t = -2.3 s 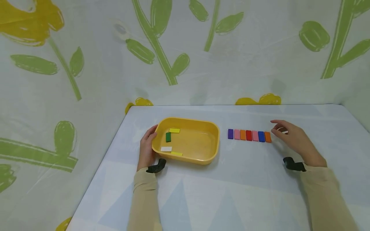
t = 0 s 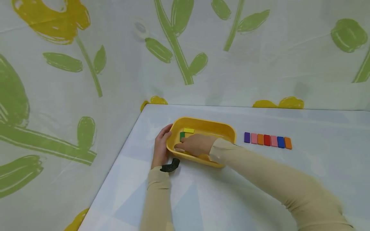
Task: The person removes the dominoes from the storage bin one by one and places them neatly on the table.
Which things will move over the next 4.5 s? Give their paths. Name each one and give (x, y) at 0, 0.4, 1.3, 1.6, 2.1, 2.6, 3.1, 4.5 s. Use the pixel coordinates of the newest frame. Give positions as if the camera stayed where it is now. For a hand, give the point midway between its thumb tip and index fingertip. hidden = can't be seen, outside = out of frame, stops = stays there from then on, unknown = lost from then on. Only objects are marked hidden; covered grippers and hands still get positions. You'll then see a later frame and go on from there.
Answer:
yellow domino: hidden hidden (189, 140) (196, 134) (223, 125) (256, 125) (290, 132) (298, 143)
right hand: (178, 151) (175, 151) (188, 144) (193, 139) (220, 128) (254, 128) (287, 135) (294, 146)

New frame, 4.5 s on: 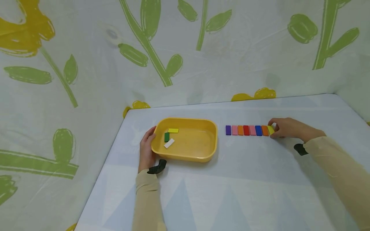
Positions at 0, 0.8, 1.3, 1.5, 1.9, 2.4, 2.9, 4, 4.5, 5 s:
right hand: (269, 133) (268, 127) (252, 116) (242, 114) (215, 113) (186, 123) (167, 138) (163, 142) stops

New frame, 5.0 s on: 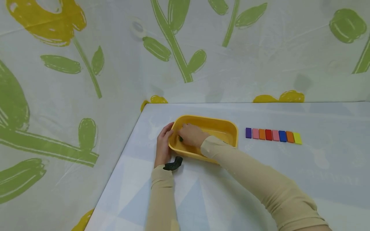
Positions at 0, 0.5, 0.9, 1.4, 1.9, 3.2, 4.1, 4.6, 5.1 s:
white domino: hidden hidden hidden hidden (206, 127) (238, 120) (242, 130) stops
right hand: (180, 138) (182, 139) (182, 138) (184, 133) (198, 128) (235, 118) (235, 129) (236, 131) (237, 131)

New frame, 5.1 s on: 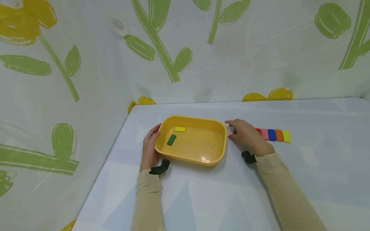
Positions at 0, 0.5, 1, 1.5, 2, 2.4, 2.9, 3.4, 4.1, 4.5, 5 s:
green domino: (172, 140) (172, 140) (172, 140) (172, 140) (172, 140) (172, 140) (170, 140) (171, 141) (172, 139) (175, 134) (185, 128)
right hand: (226, 131) (231, 122) (218, 119) (199, 123) (181, 129) (173, 134) (169, 142) (171, 145) (169, 141) (171, 136) (181, 127)

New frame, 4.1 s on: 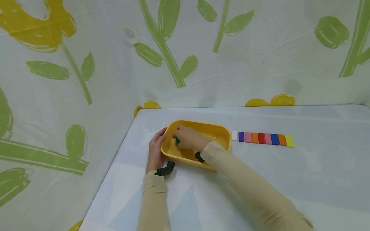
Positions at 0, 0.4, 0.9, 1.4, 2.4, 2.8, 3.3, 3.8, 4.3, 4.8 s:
green domino: (177, 142) (181, 136) (192, 131) (217, 122) (230, 124) (229, 130) (229, 134) stops
right hand: (174, 144) (177, 139) (188, 130) (213, 122) (226, 123) (225, 130) (224, 133) (224, 134) (225, 134) (232, 121)

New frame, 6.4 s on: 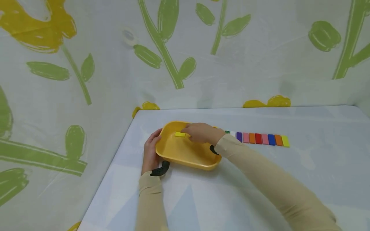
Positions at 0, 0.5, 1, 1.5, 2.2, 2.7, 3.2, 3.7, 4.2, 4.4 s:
yellow domino: (180, 134) hidden hidden hidden (182, 137) (197, 134) (225, 130) (272, 127) (298, 134) (299, 136)
right hand: (184, 136) (179, 137) (177, 137) (179, 138) (180, 142) (194, 137) (224, 134) (272, 130) (296, 134) (295, 136)

